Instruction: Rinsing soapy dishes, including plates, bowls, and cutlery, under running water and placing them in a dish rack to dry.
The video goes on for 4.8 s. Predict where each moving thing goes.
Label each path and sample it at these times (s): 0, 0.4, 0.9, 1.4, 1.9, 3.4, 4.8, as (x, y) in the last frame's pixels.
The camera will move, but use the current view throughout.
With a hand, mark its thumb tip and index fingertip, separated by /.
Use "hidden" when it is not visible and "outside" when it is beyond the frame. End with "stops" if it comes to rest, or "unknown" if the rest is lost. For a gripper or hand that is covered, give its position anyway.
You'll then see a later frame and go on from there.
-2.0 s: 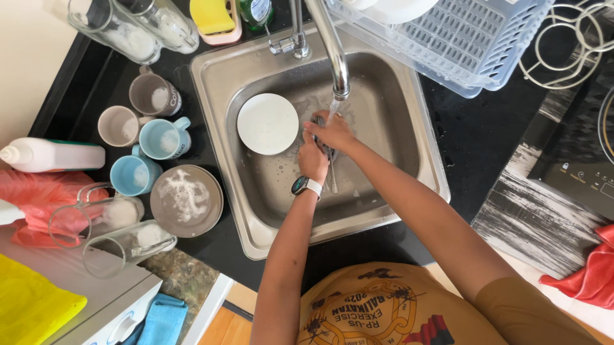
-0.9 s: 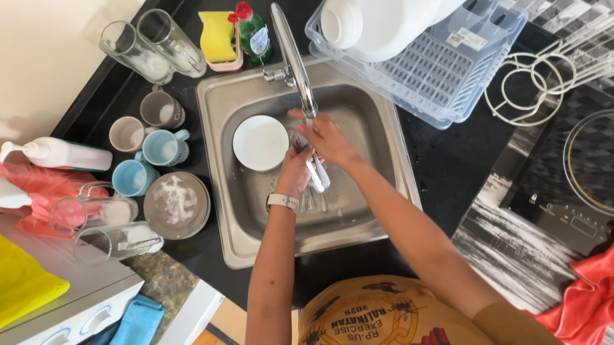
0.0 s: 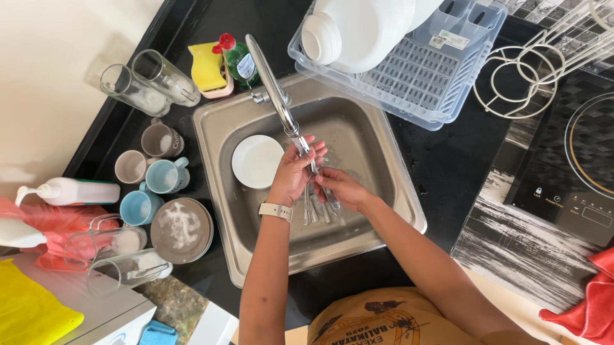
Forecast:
bunch of metal forks: (317, 187) (313, 179) (309, 177) (310, 176) (313, 177) (311, 184) hidden
left hand: (316, 151)/(312, 137) (301, 145)/(302, 139) (310, 147)/(298, 143) (303, 146)/(301, 145) (310, 149)/(301, 149) (321, 144)/(314, 132) (307, 188)/(301, 186)
right hand: (315, 176)/(314, 180) (314, 165)/(311, 174) (312, 168)/(313, 180) (317, 162)/(321, 170) (314, 168)/(318, 170) (307, 169)/(307, 164) (421, 66)/(424, 48)

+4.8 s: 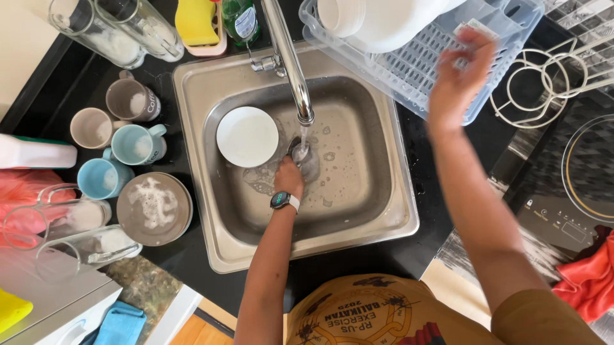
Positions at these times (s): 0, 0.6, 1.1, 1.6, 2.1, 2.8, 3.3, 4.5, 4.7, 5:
bunch of metal spoons: (294, 153) (300, 172) (299, 161) (285, 161) (293, 155) (301, 151) (316, 140) (514, 7) stops
left hand: (294, 167)/(289, 165) (307, 155)/(309, 162) (308, 155)/(307, 156) (290, 159)/(293, 159) (293, 152)/(293, 144) (309, 146)/(311, 146) (323, 151)/(318, 153) (317, 216)/(313, 208) (318, 214)/(312, 207) (323, 183)/(325, 178)
right hand: (451, 56)/(462, 36) (290, 141)/(289, 139) (287, 149)/(291, 140) (308, 151)/(304, 139) (309, 145)/(304, 146) (301, 153)/(299, 149) (330, 119)/(313, 111) unknown

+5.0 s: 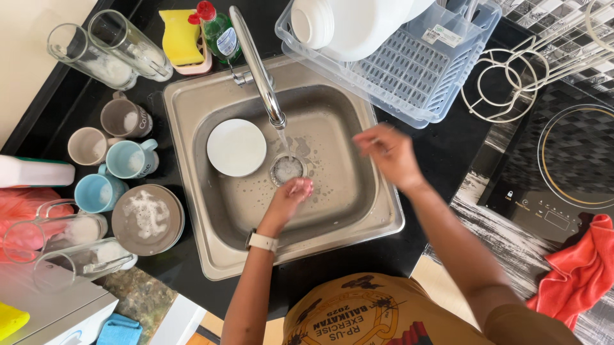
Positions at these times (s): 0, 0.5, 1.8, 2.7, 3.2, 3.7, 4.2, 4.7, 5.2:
white bowl: (236, 148) (236, 148) (236, 148) (236, 148) (236, 148) (243, 155) (247, 154) (233, 162) (249, 181)
left hand: (308, 187)/(311, 182) (263, 178)/(254, 177) (278, 124)/(286, 129) (295, 161)/(294, 165) (293, 165)/(292, 164) (285, 165)/(282, 159) (286, 167)/(284, 166) (276, 157)/(275, 157) (265, 162)/(264, 159)
right hand: (365, 140)/(358, 137) (286, 142)/(278, 139) (274, 136)/(270, 136) (281, 146)/(274, 146) (284, 146)/(278, 146) (293, 156)/(290, 151) (292, 166)/(285, 158) (283, 149)/(279, 140) (275, 149)/(275, 161)

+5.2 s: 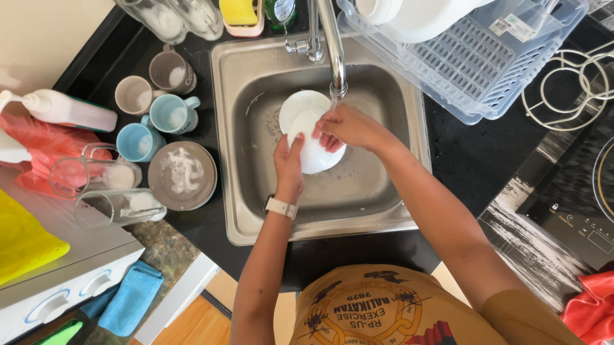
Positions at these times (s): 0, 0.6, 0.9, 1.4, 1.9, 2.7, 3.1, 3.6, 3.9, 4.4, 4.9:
white bowl: (317, 142) (326, 145) (350, 144) (331, 142) (390, 125) (473, 55) (464, 58) stops
white bowl: (304, 112) (304, 112) (304, 112) (304, 112) (309, 119) (311, 118) (311, 119) (314, 120) (313, 120) (311, 119) (315, 125)
left hand: (306, 136)/(304, 133) (329, 176)/(330, 174) (306, 156)/(322, 134) (290, 136)/(316, 135) (320, 154)/(318, 138) (315, 149)/(318, 142) (312, 148)/(313, 143) (319, 148)/(316, 144) (314, 152)/(315, 147) (315, 150)/(315, 147) (317, 160)/(315, 154)
right hand: (319, 124)/(316, 137) (338, 146)/(347, 125) (372, 141)/(366, 113) (356, 141)/(334, 121) (408, 138)/(394, 134) (493, 67)/(453, 55) (475, 88)/(445, 57) (394, 121)/(396, 116) (327, 150)/(322, 141) (325, 148)/(325, 148) (327, 153)/(327, 152)

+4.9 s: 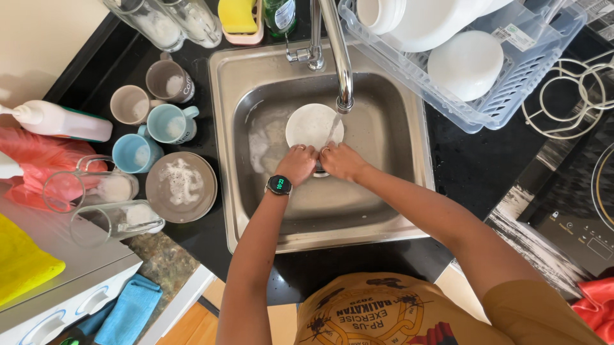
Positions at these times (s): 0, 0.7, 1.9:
white bowl: (315, 130) (315, 131) (323, 141)
left hand: (315, 165)/(314, 159) (315, 163)/(316, 157) (303, 137)/(309, 134)
right hand: (326, 158)/(325, 157) (326, 157)/(326, 154) (318, 122)/(318, 129)

